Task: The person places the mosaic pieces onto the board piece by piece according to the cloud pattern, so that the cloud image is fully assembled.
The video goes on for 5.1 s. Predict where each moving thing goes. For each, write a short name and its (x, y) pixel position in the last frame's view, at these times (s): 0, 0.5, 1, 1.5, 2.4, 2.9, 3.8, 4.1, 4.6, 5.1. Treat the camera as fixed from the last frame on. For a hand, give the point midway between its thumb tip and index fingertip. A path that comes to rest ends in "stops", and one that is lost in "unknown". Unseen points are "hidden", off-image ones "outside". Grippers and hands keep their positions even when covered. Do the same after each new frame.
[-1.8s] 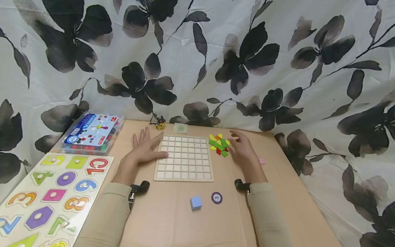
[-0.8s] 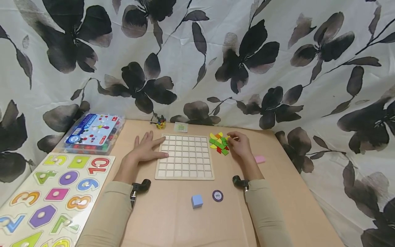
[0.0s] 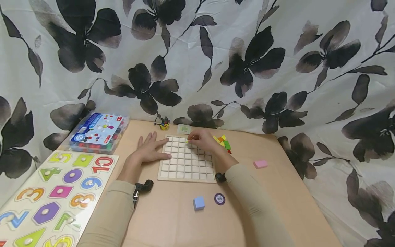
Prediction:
yellow mosaic piece: (202, 144) (183, 146) stops
orange square mosaic piece: (220, 139) (220, 139) (220, 139) (220, 139) (220, 139) (221, 140) (215, 134) (205, 140) (190, 143) (188, 145)
right hand: (187, 141) (181, 146) (180, 147) (212, 127) (219, 138) (220, 139) (214, 134) (204, 140) (189, 143) (188, 143)

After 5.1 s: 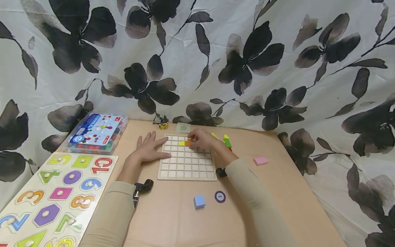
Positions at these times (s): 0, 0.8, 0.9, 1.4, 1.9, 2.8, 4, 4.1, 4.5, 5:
yellow mosaic piece: hidden hidden hidden (225, 136) (211, 132) (193, 143) stops
right hand: (187, 142) (224, 132) (224, 134) (224, 135) (210, 132) (191, 143) (218, 138) (219, 140) (220, 144) (220, 144)

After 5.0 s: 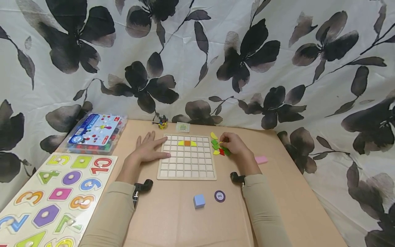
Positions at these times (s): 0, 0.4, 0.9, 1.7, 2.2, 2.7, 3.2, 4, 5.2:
yellow mosaic piece: (220, 145) (203, 137) (174, 146) stops
green square mosaic piece: (226, 141) (226, 141) (226, 141) (226, 141) (226, 141) (226, 141) (226, 140) (223, 133) (180, 147)
right hand: (219, 143) (203, 137) (174, 147) (173, 150) (202, 129) (225, 134) (226, 140) (223, 132) (179, 149)

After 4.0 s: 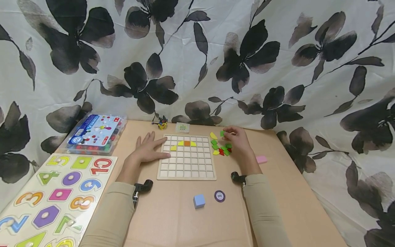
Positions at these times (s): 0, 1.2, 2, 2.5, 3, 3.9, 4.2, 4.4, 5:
green square mosaic piece: (222, 134) (180, 147) stops
green square mosaic piece: (228, 145) (228, 145) (228, 145) (228, 145) (228, 146) (218, 138) (205, 139) (195, 142) (187, 148)
right hand: (222, 132) (179, 149) (205, 131) (225, 138) (227, 145) (218, 137) (204, 139) (195, 142) (186, 149)

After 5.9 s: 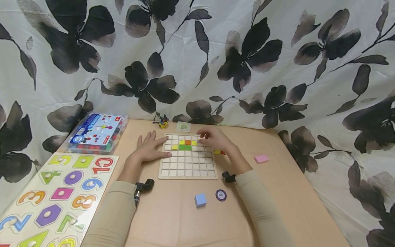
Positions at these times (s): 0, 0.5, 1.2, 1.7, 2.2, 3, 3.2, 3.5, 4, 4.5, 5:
green square mosaic piece: (225, 147) (225, 147) (224, 146) (224, 142) (204, 140) (195, 148) stops
yellow mosaic piece: (217, 152) (217, 152) (217, 152) (217, 152) (217, 152) (217, 152) (217, 152) (217, 152) (217, 152) (217, 152) (209, 141)
right hand: (196, 138) (222, 136) (223, 147) (223, 140) (204, 140) (194, 149) (195, 147) (208, 140) (216, 152) (216, 152) (206, 141)

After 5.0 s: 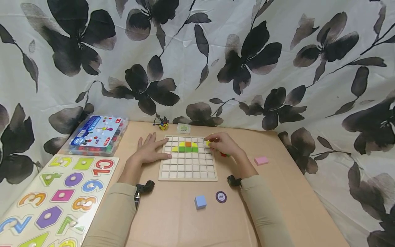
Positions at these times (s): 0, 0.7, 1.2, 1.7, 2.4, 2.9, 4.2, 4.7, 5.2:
yellow mosaic piece: (209, 143) (199, 146) (201, 148) (201, 151) (201, 151) (201, 151) (201, 151) (201, 151) hidden
yellow curved mosaic piece: (215, 137) (215, 137) (215, 137) (215, 137) (215, 137) (215, 137) (207, 137) (182, 149) (175, 154)
right hand: (206, 142) (197, 146) (198, 151) (201, 148) (226, 145) (217, 137) (206, 135) (180, 148) (172, 153)

